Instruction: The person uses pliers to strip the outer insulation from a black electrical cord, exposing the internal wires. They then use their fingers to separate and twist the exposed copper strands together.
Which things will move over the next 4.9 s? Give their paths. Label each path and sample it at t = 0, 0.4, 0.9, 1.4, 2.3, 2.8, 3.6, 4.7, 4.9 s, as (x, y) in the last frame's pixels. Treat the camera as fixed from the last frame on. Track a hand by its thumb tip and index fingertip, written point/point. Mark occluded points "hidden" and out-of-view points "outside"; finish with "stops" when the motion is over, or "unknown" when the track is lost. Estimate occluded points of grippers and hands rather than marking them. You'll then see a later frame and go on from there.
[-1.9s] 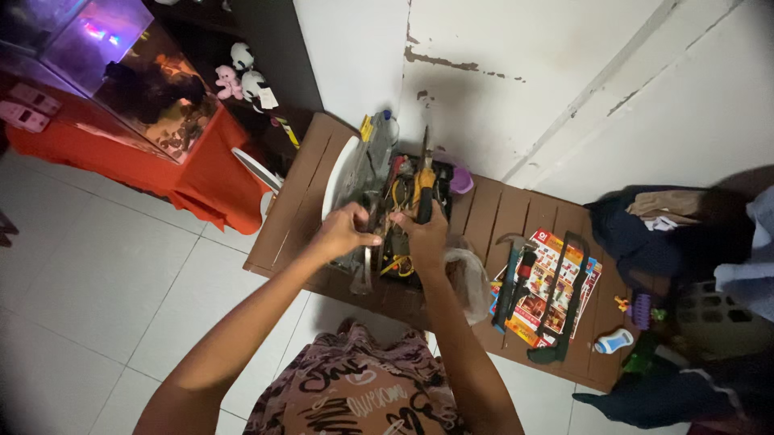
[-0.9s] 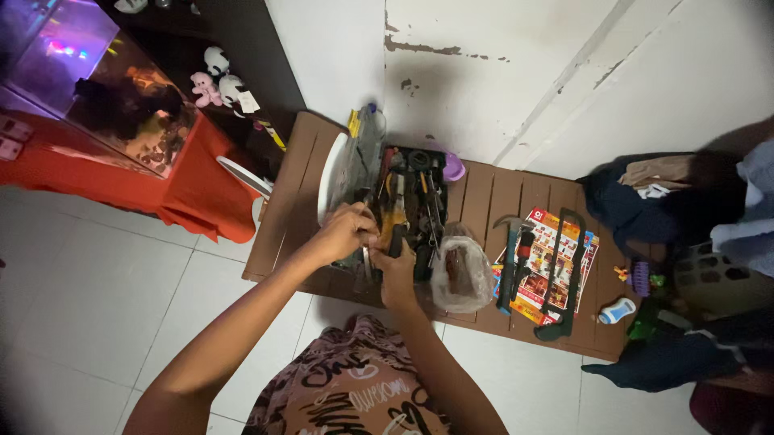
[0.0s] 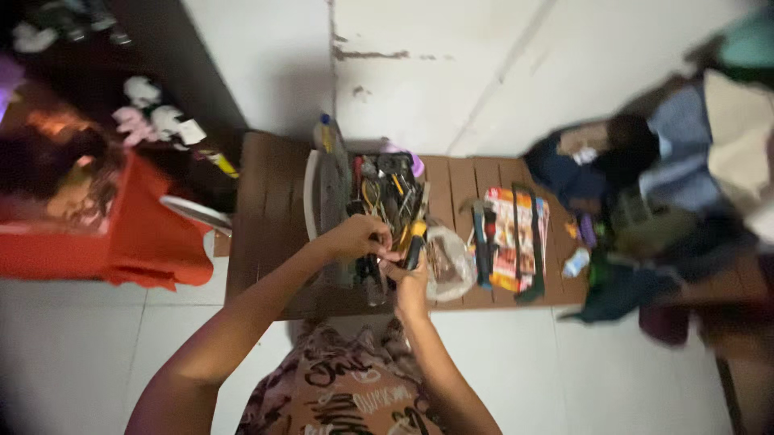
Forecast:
large yellow and black pliers: (417, 230) (421, 231) (421, 240) (401, 283) (410, 287) (407, 291) (405, 298) (416, 301) (412, 300)
left hand: (383, 253)/(382, 246) (382, 243)/(380, 239) (382, 248)/(382, 242) (381, 249)/(378, 243) (396, 249)/(391, 245) (398, 255)/(390, 251) (397, 260)/(395, 255) stops
right hand: (383, 261)/(394, 249) (381, 263)/(401, 255) (382, 263)/(402, 260) (391, 316)/(397, 318) (401, 323)/(411, 326) (395, 328)/(403, 322) (394, 339)/(406, 341) (408, 345)/(419, 336) (405, 342)/(415, 334)

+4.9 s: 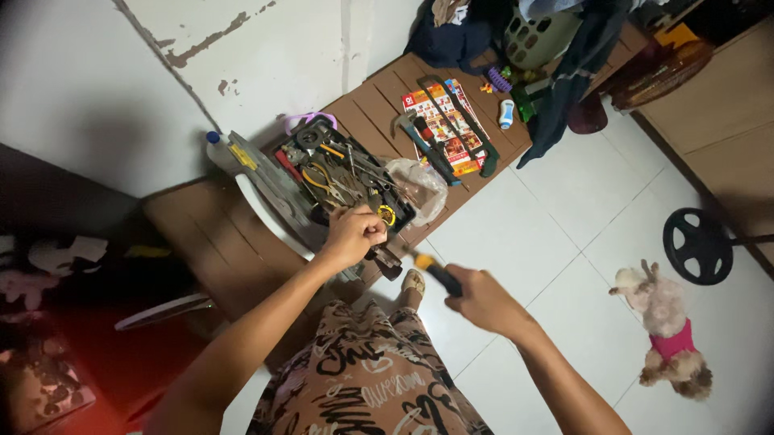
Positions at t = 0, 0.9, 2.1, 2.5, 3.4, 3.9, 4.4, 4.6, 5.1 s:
large yellow and black pliers: (426, 262) (418, 272) (438, 240) (396, 214) (405, 214) (407, 214) (419, 235) (424, 281) (413, 295)
right hand: (445, 301)/(448, 288) (448, 306)/(431, 277) (444, 281)/(453, 270) (377, 258)/(386, 237) (379, 255)/(394, 241) (380, 257)/(393, 244) (406, 280)/(415, 266) (434, 327)/(439, 311) (448, 328)/(442, 318)

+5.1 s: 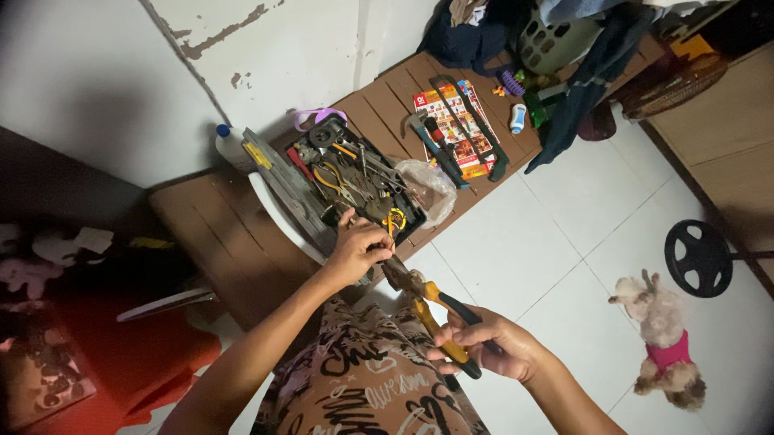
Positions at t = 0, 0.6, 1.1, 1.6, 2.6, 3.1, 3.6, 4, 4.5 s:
large yellow and black pliers: (427, 302) (427, 292) (428, 285) (426, 286) (416, 246) (434, 263) (437, 279) (429, 279) (427, 279)
right hand: (461, 338)/(456, 327) (475, 321)/(463, 310) (479, 305)/(463, 301) (457, 301)/(475, 307) (414, 287)/(418, 269) (424, 308)/(429, 292) (473, 329)/(458, 307) (470, 329)/(443, 306) (464, 315)/(439, 300)

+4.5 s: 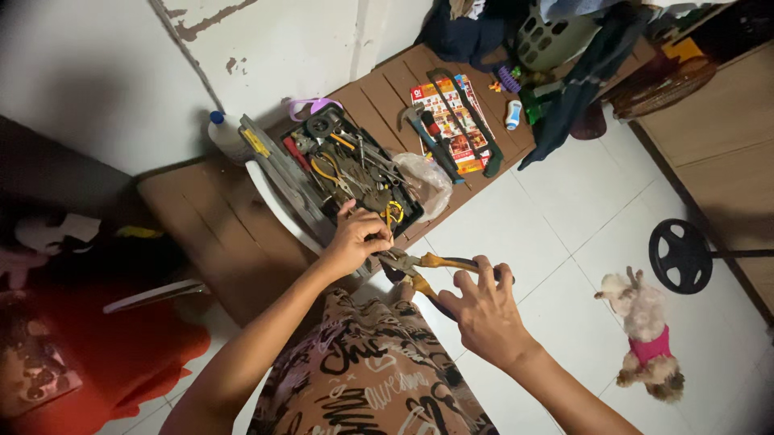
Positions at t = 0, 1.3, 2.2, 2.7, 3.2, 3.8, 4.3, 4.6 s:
large yellow and black pliers: (427, 273) (425, 278) (429, 276) (436, 268) (440, 261) stops
black and silver metal bracket with thin wire: (382, 255) (382, 256) (382, 254) (389, 249) (392, 245) stops
left hand: (391, 246)/(383, 243) (394, 244)/(387, 242) (394, 241)/(388, 240) (404, 229)/(398, 229) (410, 221)/(405, 219) stops
right hand: (464, 309)/(439, 294) (469, 321)/(438, 254) (459, 321)/(451, 312) (460, 306)/(456, 302) (479, 308)/(462, 243) (482, 304)/(463, 239) (476, 303)/(459, 256) (467, 298)/(463, 289)

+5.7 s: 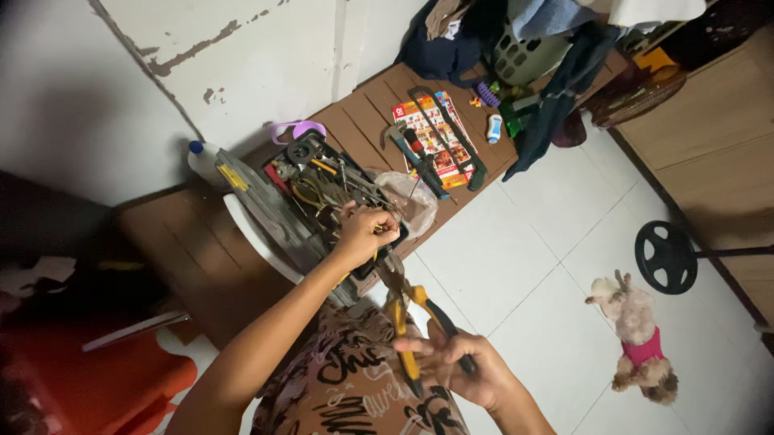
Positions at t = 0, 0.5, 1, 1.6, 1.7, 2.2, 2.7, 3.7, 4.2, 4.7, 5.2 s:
large yellow and black pliers: (410, 304) (400, 292) (399, 292) (397, 287) (397, 287) (402, 282) (403, 287) (403, 291) (399, 292) stops
right hand: (451, 356)/(438, 341) (446, 337)/(422, 323) (452, 341)/(437, 329) (441, 336)/(427, 324) (438, 340)/(414, 320) (435, 342)/(419, 321) (430, 359)/(418, 331) (403, 363)/(401, 338) (391, 358)/(389, 319) (393, 361)/(380, 322) (384, 359)/(385, 314)

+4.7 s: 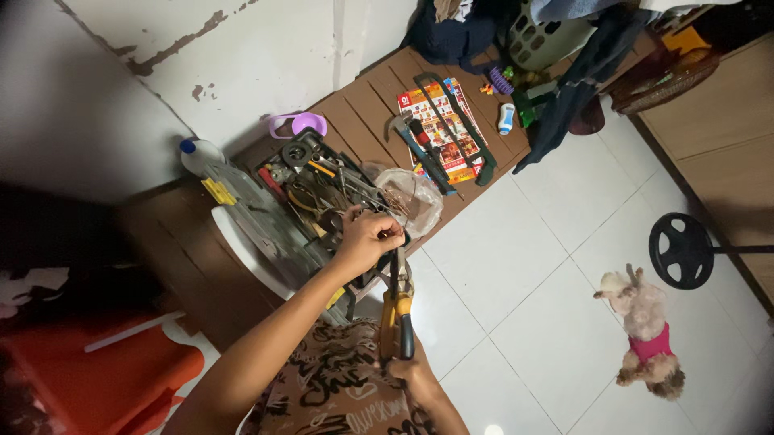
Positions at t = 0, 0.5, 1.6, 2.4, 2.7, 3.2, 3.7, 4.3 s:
large yellow and black pliers: (400, 307) (401, 311) (394, 317) (401, 317) (420, 336) (369, 204) (322, 228) (322, 228)
black and silver metal bracket with thin wire: (375, 263) (374, 269) (367, 270) (365, 268) (362, 273) (329, 262) (336, 261) (357, 261)
left hand: (403, 240)/(397, 239) (402, 244)/(395, 242) (391, 237)/(385, 237) (388, 241)/(380, 241) (386, 244)/(377, 245) (368, 262)/(367, 268) (380, 265)/(371, 241) (348, 268)/(332, 253)
right hand: (394, 373)/(382, 330) (385, 370)/(387, 322) (379, 372)/(384, 313) (392, 376)/(389, 326) (440, 399)/(408, 348) (391, 240)/(371, 202) (386, 245)/(372, 254) (362, 202)/(357, 212)

